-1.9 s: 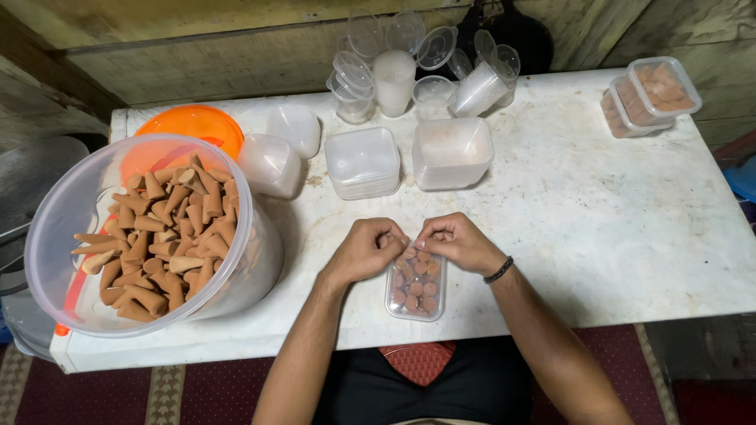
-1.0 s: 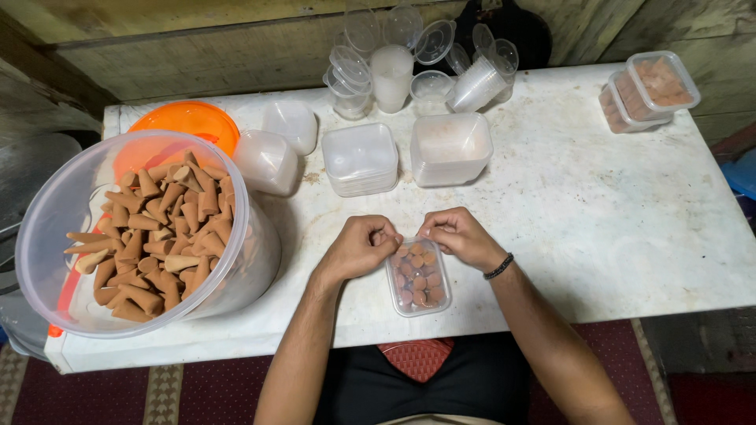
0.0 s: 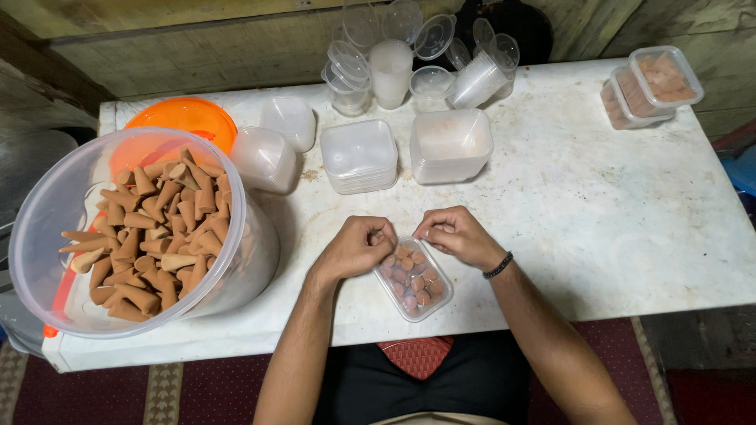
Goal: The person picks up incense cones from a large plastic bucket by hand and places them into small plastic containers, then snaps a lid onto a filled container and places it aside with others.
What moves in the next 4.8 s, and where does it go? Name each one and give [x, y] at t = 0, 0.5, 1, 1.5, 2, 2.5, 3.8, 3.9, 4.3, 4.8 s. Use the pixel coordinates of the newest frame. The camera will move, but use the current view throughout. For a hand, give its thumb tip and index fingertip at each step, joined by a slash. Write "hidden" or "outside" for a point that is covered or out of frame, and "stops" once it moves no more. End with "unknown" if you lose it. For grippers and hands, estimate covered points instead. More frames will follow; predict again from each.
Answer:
left hand: [393, 244]/[395, 249] [402, 244]/[408, 245] [389, 242]/[395, 245] [404, 243]/[405, 247] [389, 249]/[389, 253] [402, 249]/[401, 255] [397, 243]/[402, 245] [399, 243]/[404, 245] [392, 244]/[404, 240] [392, 255]/[410, 241]
right hand: [424, 234]/[417, 242] [419, 247]/[413, 246] [421, 245]/[418, 249] [419, 246]/[417, 251] [422, 245]/[419, 253] [421, 245]/[419, 251] [426, 239]/[418, 245] [424, 242]/[416, 244] [418, 240]/[412, 243] [433, 251]/[411, 247]

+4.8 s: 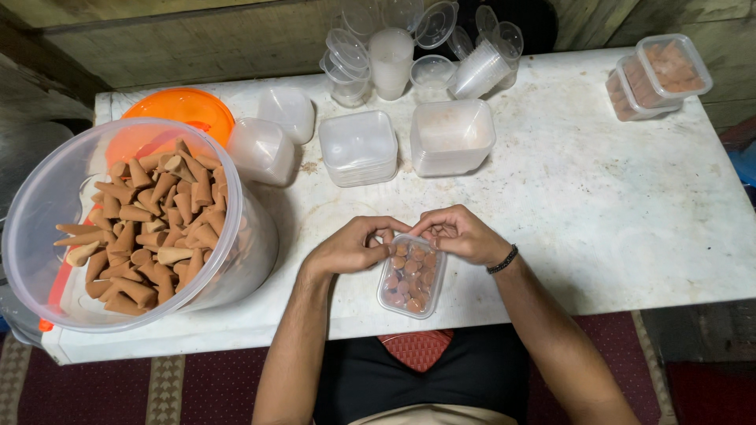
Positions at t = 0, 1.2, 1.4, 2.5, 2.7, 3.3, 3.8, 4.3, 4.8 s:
clear lidded container filled with incense cones: [411, 276] [426, 267] [462, 260] [671, 157] [629, 147] [599, 98] stops
left hand: [391, 248]/[410, 234] [434, 314]/[385, 245] [459, 302]/[419, 238] [671, 191]/[633, 145] [625, 181]/[592, 139] [604, 129]/[574, 93] [602, 128]/[572, 93] [599, 128]/[568, 94] [605, 125]/[569, 94]
right hand: [432, 243]/[411, 240] [437, 221]/[437, 205] [483, 270]/[485, 248] [677, 192]/[686, 170] [641, 178]/[646, 156] [607, 129]/[618, 126] [605, 131]/[613, 123] [606, 130]/[615, 120] [608, 130]/[618, 119]

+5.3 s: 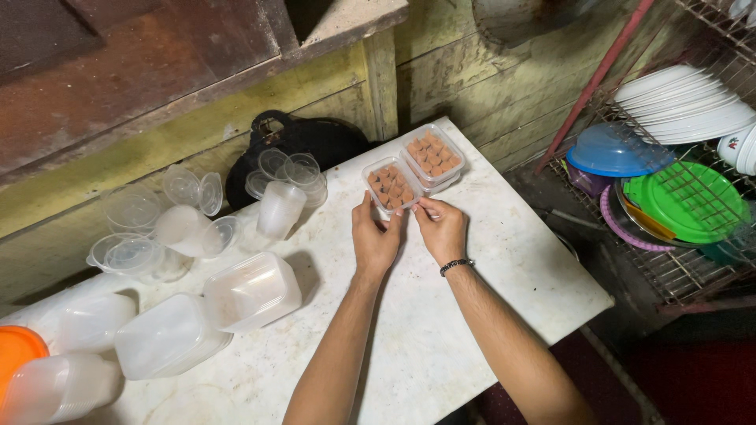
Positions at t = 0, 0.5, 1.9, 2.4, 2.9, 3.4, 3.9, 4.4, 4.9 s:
left hand: [398, 210]/[367, 195] [398, 211]/[367, 195] [403, 224]/[362, 201] [256, 355]/[226, 338] [241, 322]/[187, 274] [235, 323]/[172, 275] [233, 320]/[167, 274] [235, 320]/[168, 275] [232, 335]/[162, 287]
right hand: [416, 206]/[419, 194] [416, 206]/[420, 194] [422, 206]/[422, 198] [327, 281]/[329, 289] [258, 306]/[254, 303] [256, 300]/[255, 299] [255, 300]/[256, 299] [252, 300]/[256, 300] [254, 348]/[250, 348]

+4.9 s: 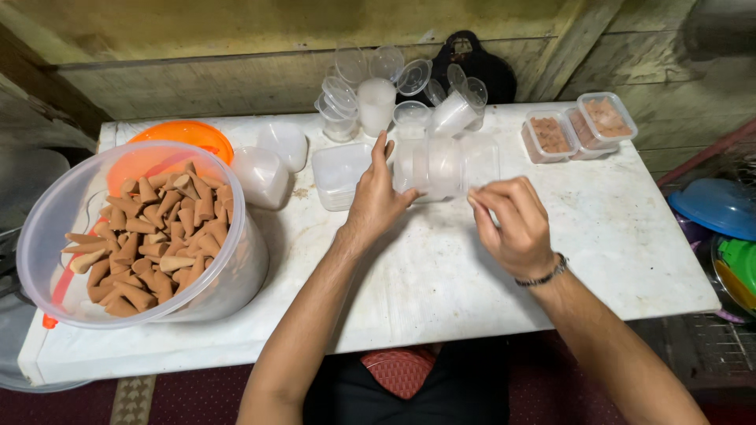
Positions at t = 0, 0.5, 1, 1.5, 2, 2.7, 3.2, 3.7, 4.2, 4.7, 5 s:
clear open rectangular plastic container: [463, 165] [411, 281] [409, 285] [409, 285] [409, 285] [409, 285] [409, 285] [406, 288] [400, 291] stops
brown incense cone: hidden hidden hidden hidden hidden [235, 240] [406, 263] [401, 274] hidden hidden hidden
left hand: [415, 193]/[381, 131] [365, 255]/[369, 236] [295, 288]/[305, 270] [23, 200]/[40, 179] [126, 208]/[137, 205] [213, 252]/[219, 239] [405, 267]/[406, 261] [389, 320]/[378, 241] [385, 315]/[381, 250] stops
right hand: [473, 195]/[469, 193] [426, 305]/[419, 303] [366, 285]/[364, 273] [157, 218]/[159, 211] [167, 199]/[173, 191] [273, 205]/[271, 198] [429, 263]/[419, 258] [411, 275]/[407, 272] [391, 280]/[396, 277] stops

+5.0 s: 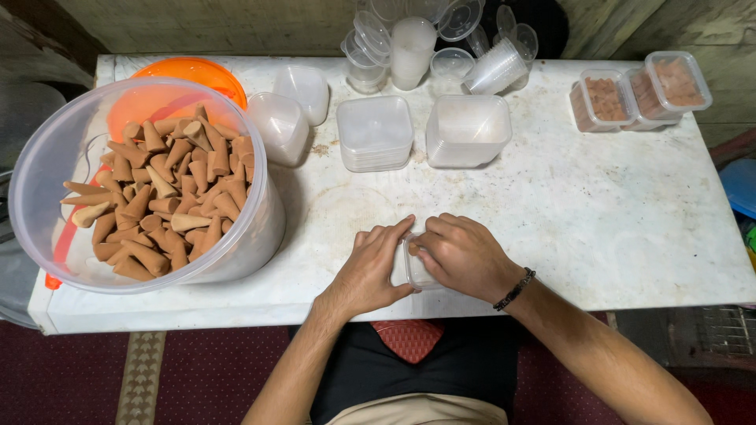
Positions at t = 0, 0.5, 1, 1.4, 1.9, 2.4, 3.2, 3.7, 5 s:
brown incense cone: hidden hidden hidden hidden hidden hidden [455, 227] [432, 251] [425, 247]
left hand: [408, 289]/[412, 219] [399, 314]/[405, 227] [138, 212]/[142, 185] [168, 179]/[160, 164] [169, 173]/[158, 155] [145, 180]/[146, 173] [446, 229]/[453, 226] [407, 235]/[409, 217] [411, 238]/[417, 238]
right hand: [421, 252]/[422, 246] [434, 248]/[432, 236] [207, 206]/[197, 198] [179, 166]/[157, 160] [188, 168]/[167, 160] [199, 164]/[169, 150] [451, 235]/[469, 225] [439, 253]/[433, 246] [434, 252]/[434, 251]

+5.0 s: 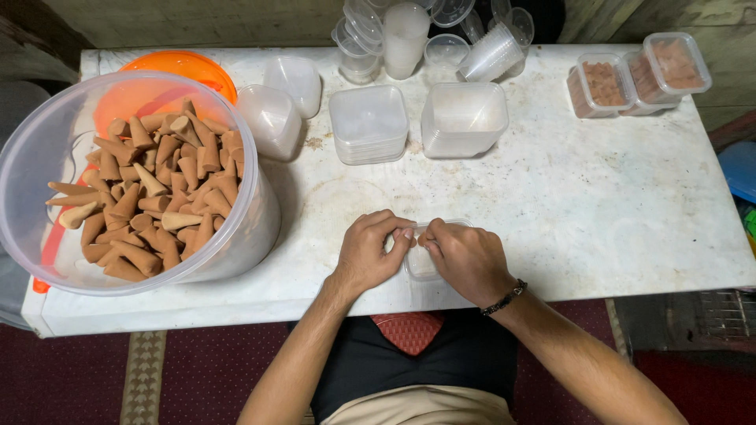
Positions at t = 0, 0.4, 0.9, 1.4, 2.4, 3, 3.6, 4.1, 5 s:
brown incense cone: hidden hidden hidden hidden hidden hidden [285, 200] [457, 230] hidden
left hand: [409, 231]/[415, 230] [407, 230]/[415, 228] [376, 233]/[373, 207] [3, 216]/[13, 194] [168, 177]/[175, 171] [192, 165]/[175, 153] [273, 206]/[262, 202] [440, 234]/[439, 215] [414, 224]/[418, 215]
right hand: [433, 244]/[433, 243] [434, 241]/[438, 245] [408, 234]/[425, 228] [154, 176]/[155, 175] [174, 116]/[150, 97] [173, 123]/[146, 104] [317, 212]/[310, 192] [459, 235]/[460, 225] [446, 252]/[445, 249]

